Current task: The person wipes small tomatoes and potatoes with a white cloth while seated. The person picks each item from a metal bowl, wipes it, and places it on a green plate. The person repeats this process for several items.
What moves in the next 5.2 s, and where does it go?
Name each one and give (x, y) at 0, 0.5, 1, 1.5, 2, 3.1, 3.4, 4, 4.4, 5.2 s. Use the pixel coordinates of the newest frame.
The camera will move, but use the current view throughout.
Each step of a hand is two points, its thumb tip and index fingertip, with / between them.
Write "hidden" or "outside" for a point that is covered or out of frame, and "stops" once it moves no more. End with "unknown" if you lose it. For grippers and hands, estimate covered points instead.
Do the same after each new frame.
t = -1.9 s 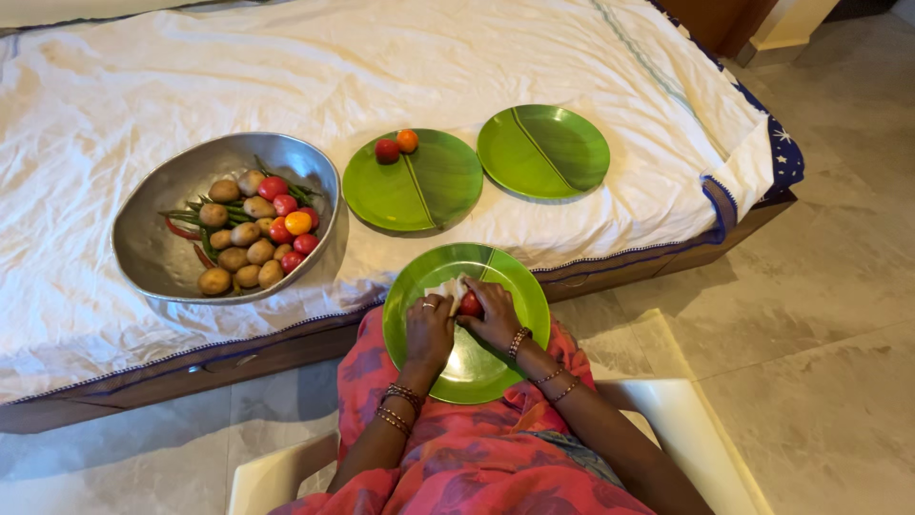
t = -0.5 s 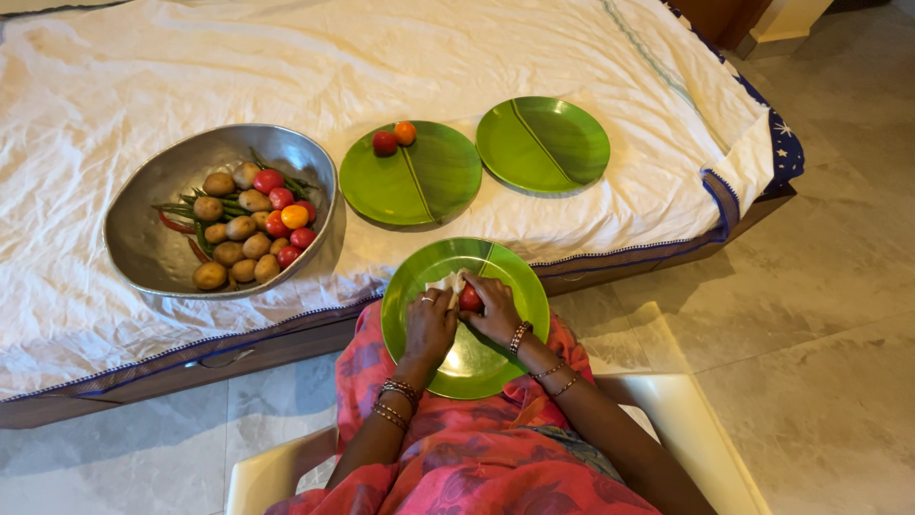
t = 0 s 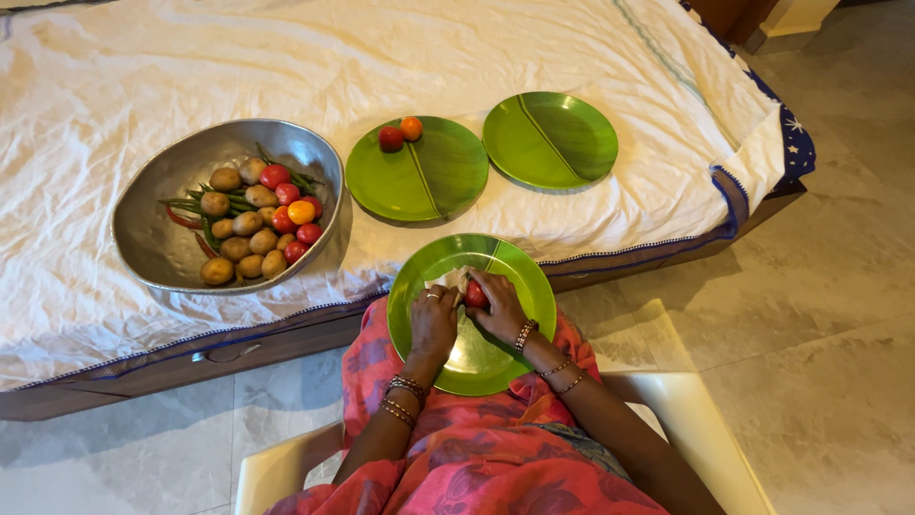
small white cloth: (452, 282) (458, 280) (478, 285) (454, 283) (461, 284) (470, 281) (471, 283) (451, 281) (457, 284) (459, 282)
left hand: (453, 306)/(456, 288) (463, 303)/(466, 285) (476, 316)/(482, 294) (459, 306)/(456, 278) (462, 304)/(466, 285) (466, 310)/(473, 285) (472, 316)/(482, 293) (455, 306)/(457, 285) stops

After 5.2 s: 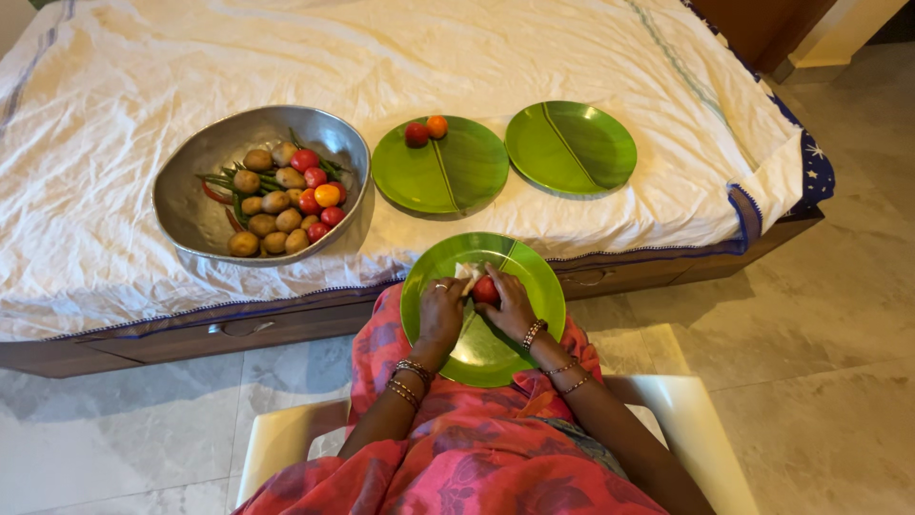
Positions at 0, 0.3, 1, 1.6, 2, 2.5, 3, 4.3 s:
small white cloth: (467, 275) (477, 278) (470, 275) (459, 276) (487, 280) (479, 278) (461, 277) (484, 278)
left hand: (462, 297)/(469, 277) (471, 300)/(481, 278) (467, 296)/(470, 274) (462, 300)/(465, 278) (484, 313)/(494, 287) (471, 300)/(477, 277) (464, 298)/(468, 283) (477, 304)/(485, 286)

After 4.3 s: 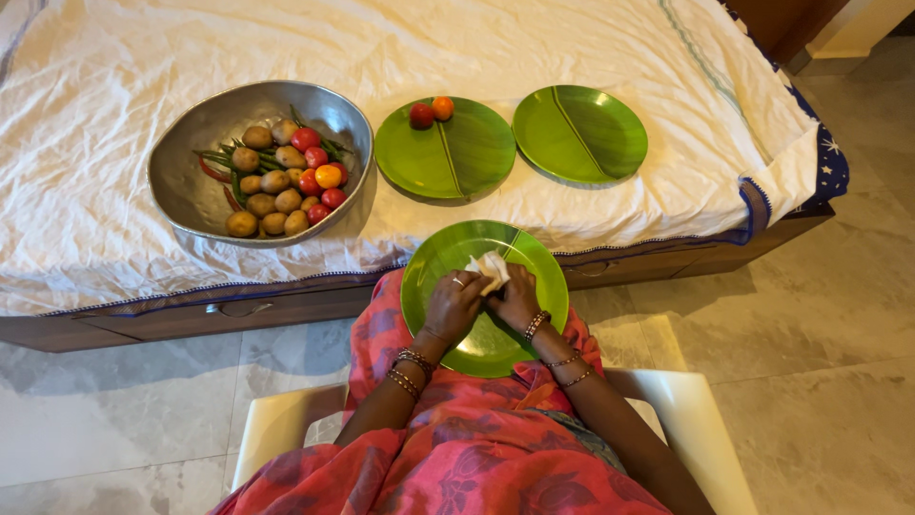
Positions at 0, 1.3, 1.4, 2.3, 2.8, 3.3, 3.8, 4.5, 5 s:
small white cloth: (489, 270) (469, 270) (485, 272) (487, 267) (466, 267) (487, 268) (489, 268) (485, 267) (470, 268)
left hand: (481, 296)/(489, 278) (473, 292)/(477, 274) (479, 294)/(484, 275) (480, 296)/(486, 275) (469, 291)/(474, 275) (480, 296)/(489, 276) (479, 292)/(486, 275) (475, 290)/(482, 273) (467, 291)/(471, 275)

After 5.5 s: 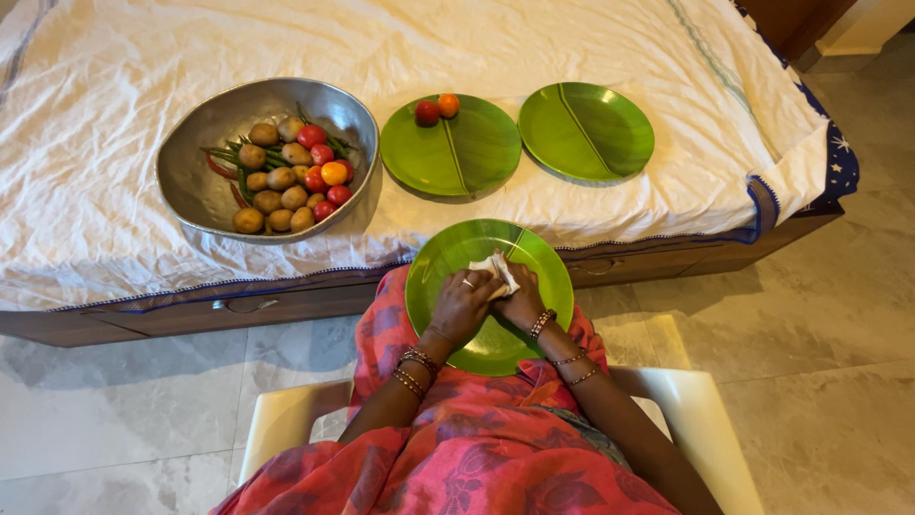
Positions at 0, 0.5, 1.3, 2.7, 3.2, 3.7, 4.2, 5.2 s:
small white cloth: (496, 273) (478, 267) (478, 265) (479, 263) (491, 264) (495, 272) (483, 267) (480, 263)
left hand: (490, 301)/(501, 280) (469, 289)/(478, 272) (472, 288)/(477, 269) (469, 286)/(476, 263) (479, 288)/(489, 269) (495, 310)/(507, 287) (470, 288)/(477, 269) (471, 286)/(477, 268)

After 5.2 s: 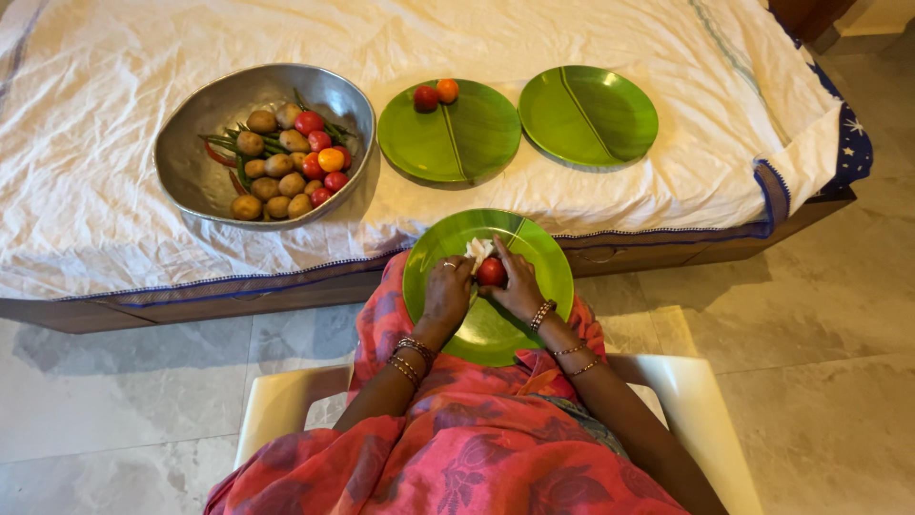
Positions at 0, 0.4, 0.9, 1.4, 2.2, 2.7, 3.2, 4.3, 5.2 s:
small red tomato: (490, 272) (493, 270) (496, 268) (499, 266) (490, 259) (489, 256) (488, 253) hidden hidden
small white cloth: (478, 252) (488, 251) (486, 244) (494, 234) (492, 229) (490, 235) (475, 226) (489, 232) (487, 226)
left hand: (468, 275)/(475, 257) (485, 278)/(495, 257) (484, 272)/(496, 253) (484, 242)/(492, 227) (474, 253)/(483, 233) (484, 264)/(495, 245) (470, 250)/(473, 234) (481, 256)/(490, 237) (472, 249)/(484, 228)
right hand: (480, 294)/(497, 236) (489, 286)/(501, 232) (492, 285)/(503, 230) (492, 285)/(514, 240) (479, 268)/(493, 242) (483, 270)/(491, 242) (479, 271)/(493, 233) (485, 270)/(492, 237) (477, 273)/(483, 259)

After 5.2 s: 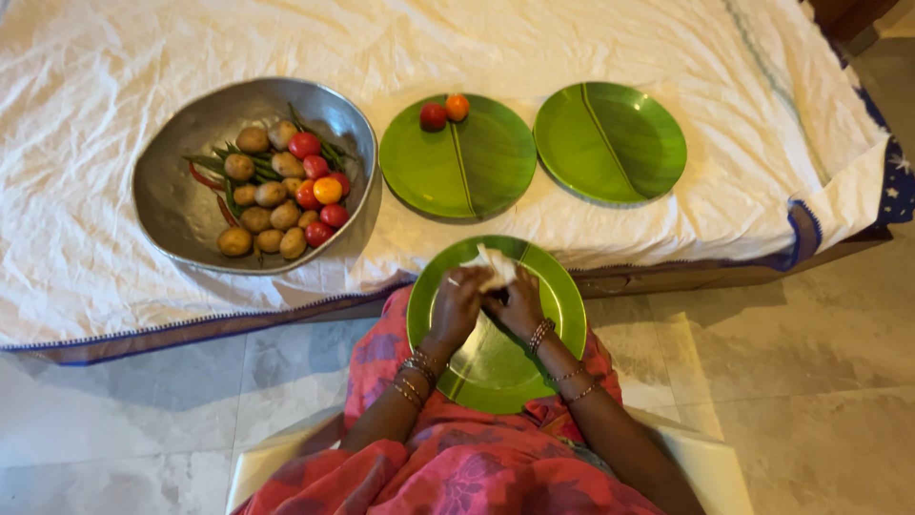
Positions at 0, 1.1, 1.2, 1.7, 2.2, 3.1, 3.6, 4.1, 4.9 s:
small white cloth: (493, 267) (469, 273) (468, 272) (490, 285) (487, 286) (492, 289) (475, 279) (493, 290) (487, 284)
left hand: (477, 291)/(490, 271) (461, 293)/(465, 276) (462, 294)/(464, 277) (476, 307)/(485, 288) (474, 314)/(486, 295) (481, 318)/(493, 299) (469, 304)/(472, 288) (477, 311)/(489, 291) (477, 308)/(487, 287)

